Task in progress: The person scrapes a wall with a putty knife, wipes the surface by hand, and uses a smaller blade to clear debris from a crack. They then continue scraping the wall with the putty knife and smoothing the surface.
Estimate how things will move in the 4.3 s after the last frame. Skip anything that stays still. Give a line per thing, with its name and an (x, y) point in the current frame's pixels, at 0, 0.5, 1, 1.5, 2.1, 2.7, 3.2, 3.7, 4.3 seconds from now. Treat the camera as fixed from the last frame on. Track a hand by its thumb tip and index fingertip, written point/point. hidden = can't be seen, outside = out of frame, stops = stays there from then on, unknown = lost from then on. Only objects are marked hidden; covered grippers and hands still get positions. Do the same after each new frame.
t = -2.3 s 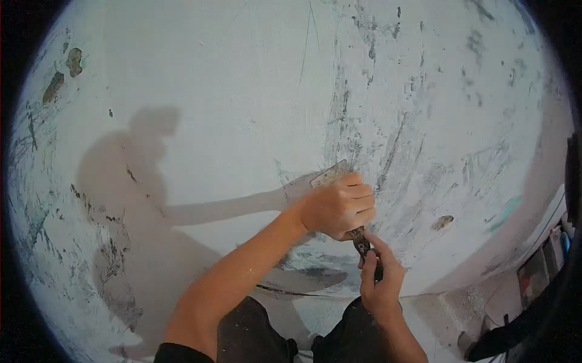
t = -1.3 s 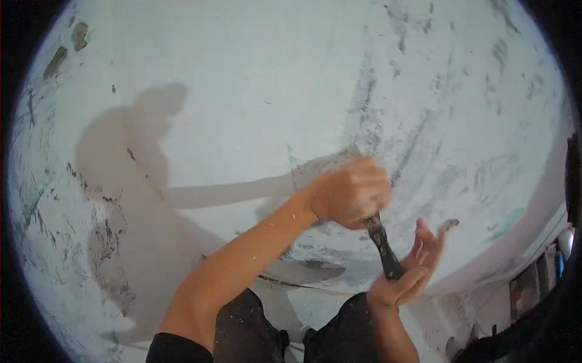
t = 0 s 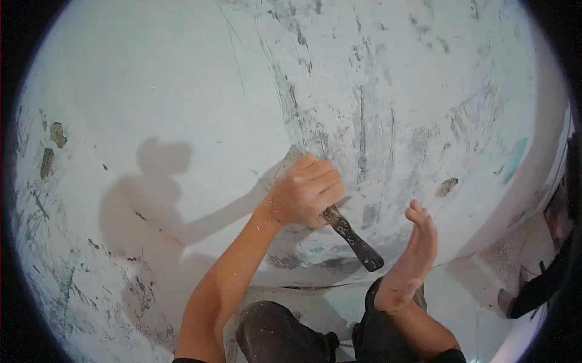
metal putty knife with black handle: (327, 211) (339, 231) (336, 218) (344, 213) (347, 208) (343, 207) (350, 201) (337, 205) (330, 220)
left hand: (333, 209)/(328, 196) (346, 229)/(345, 219) (344, 216)/(340, 205) (350, 212)/(346, 202) (351, 207)/(347, 196) (352, 207)/(344, 193) (348, 200)/(345, 188) (345, 211)/(342, 198) (339, 215)/(334, 207)
right hand: (400, 254)/(405, 205) (369, 283)/(372, 242) (371, 289)/(378, 246) (376, 276)/(382, 244) (392, 287)/(413, 235) (389, 300)/(414, 242) (417, 253)/(444, 222) (392, 271)/(416, 196) (366, 304)/(385, 240)

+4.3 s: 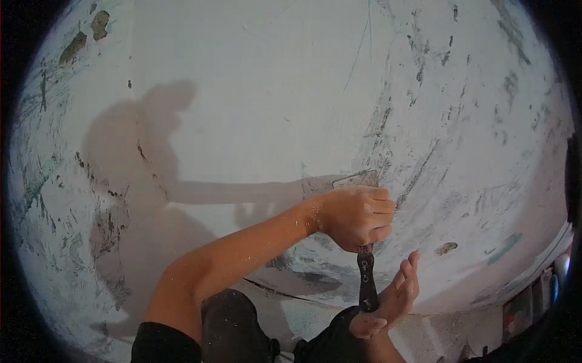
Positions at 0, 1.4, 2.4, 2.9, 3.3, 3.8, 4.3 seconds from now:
metal putty knife with black handle: (364, 240) (368, 233) (334, 274) (426, 326) (350, 287) (284, 310) (268, 316)
left hand: (365, 238)/(366, 230) (370, 234)/(372, 224) (280, 243)/(277, 233) (284, 253)/(286, 251) (286, 299)/(284, 291) (281, 296)/(282, 292) (281, 294)/(281, 289)
right hand: (377, 326)/(412, 274) (398, 303)/(429, 265) (329, 307)/(343, 280) (382, 320)/(412, 292) (332, 311)/(340, 290) (299, 332)/(295, 312) (293, 329)/(287, 312)

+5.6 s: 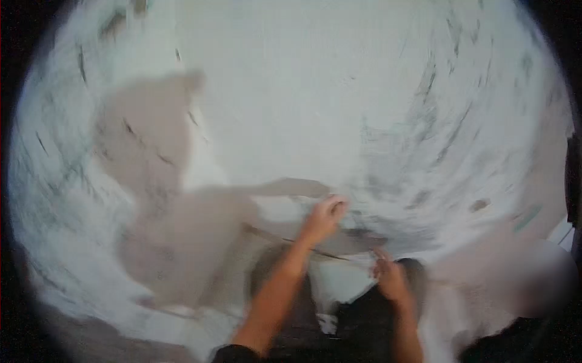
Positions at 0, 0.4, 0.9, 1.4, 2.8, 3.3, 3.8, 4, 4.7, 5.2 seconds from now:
metal putty knife with black handle: (378, 252) (357, 251) (370, 238) (399, 213) (423, 178) (424, 186) (400, 233) (410, 209) (398, 185) (396, 187)
right hand: (375, 266)/(375, 250) (366, 270)/(367, 253) (374, 267)/(377, 247) (400, 245)/(408, 221) (421, 204)/(430, 185) (419, 211)/(429, 191) (406, 258)/(414, 241) (413, 239)/(418, 219) (402, 225)/(411, 196) (402, 220)/(406, 196)

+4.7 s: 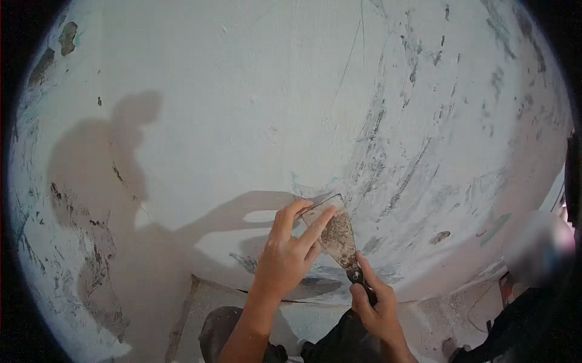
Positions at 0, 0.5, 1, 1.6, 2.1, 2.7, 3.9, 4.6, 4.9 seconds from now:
metal putty knife with black handle: (342, 247) (340, 248) (333, 244) (341, 244) (371, 233) (364, 230) (320, 271) (313, 312) (312, 314)
left hand: (315, 243)/(333, 209) (329, 246)/(351, 216) (322, 243)/(347, 211) (331, 239)/(355, 205) (373, 232)/(388, 217) (369, 233)/(383, 218) (312, 266)/(331, 241) (289, 322)/(291, 303) (318, 263)/(314, 230)
right hand: (353, 288)/(359, 254) (352, 282)/(354, 253) (340, 283)/(345, 252) (348, 281)/(354, 250) (370, 271)/(382, 240) (362, 270)/(374, 240) (339, 297)/(343, 266) (325, 324)/(317, 301) (325, 326)/(315, 303)

